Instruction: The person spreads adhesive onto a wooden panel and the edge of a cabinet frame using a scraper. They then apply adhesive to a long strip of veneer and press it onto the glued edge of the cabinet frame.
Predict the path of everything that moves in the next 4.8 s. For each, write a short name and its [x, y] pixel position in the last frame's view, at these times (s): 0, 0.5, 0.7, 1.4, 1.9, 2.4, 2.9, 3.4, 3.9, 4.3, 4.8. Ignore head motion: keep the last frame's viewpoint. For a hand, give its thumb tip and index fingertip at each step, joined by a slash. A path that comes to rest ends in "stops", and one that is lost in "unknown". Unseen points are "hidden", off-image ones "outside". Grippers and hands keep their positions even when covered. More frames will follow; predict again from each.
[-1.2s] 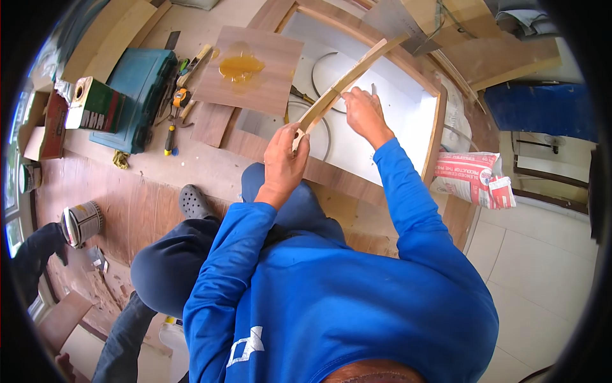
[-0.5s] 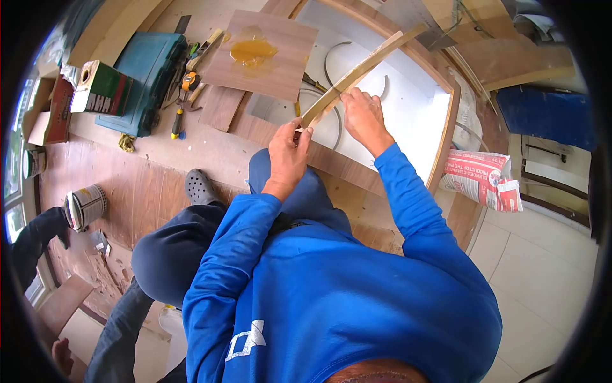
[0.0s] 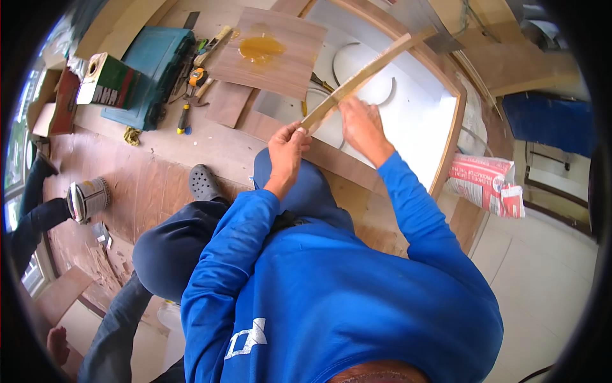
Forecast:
long wooden veneer strip: [362, 76] [357, 75] [357, 75] [351, 85] [357, 78] [356, 79] [356, 79] [356, 80] [361, 77] stops
flat dark glue scraper: [338, 101] [260, 58] [258, 66] [354, 52] [337, 108] [344, 108] [336, 112] [318, 139] [353, 98] [334, 112] [335, 112]
left hand: [303, 126]/[300, 121] [298, 126]/[299, 123] [298, 126]/[299, 123] [295, 126]/[298, 124] [298, 123]/[304, 123] [303, 125]/[307, 123] [302, 126]/[305, 124] [287, 119]/[305, 126] [302, 120]/[306, 121] [311, 118]/[313, 117] [311, 119]/[312, 117]
right hand: [348, 110]/[343, 104] [275, 61]/[271, 61] [272, 68]/[268, 67] [371, 61]/[362, 48] [349, 116]/[345, 107] [354, 113]/[350, 105] [346, 117]/[344, 110] [330, 145]/[325, 138] [362, 102]/[359, 95] [345, 117]/[340, 108] [347, 114]/[342, 106]

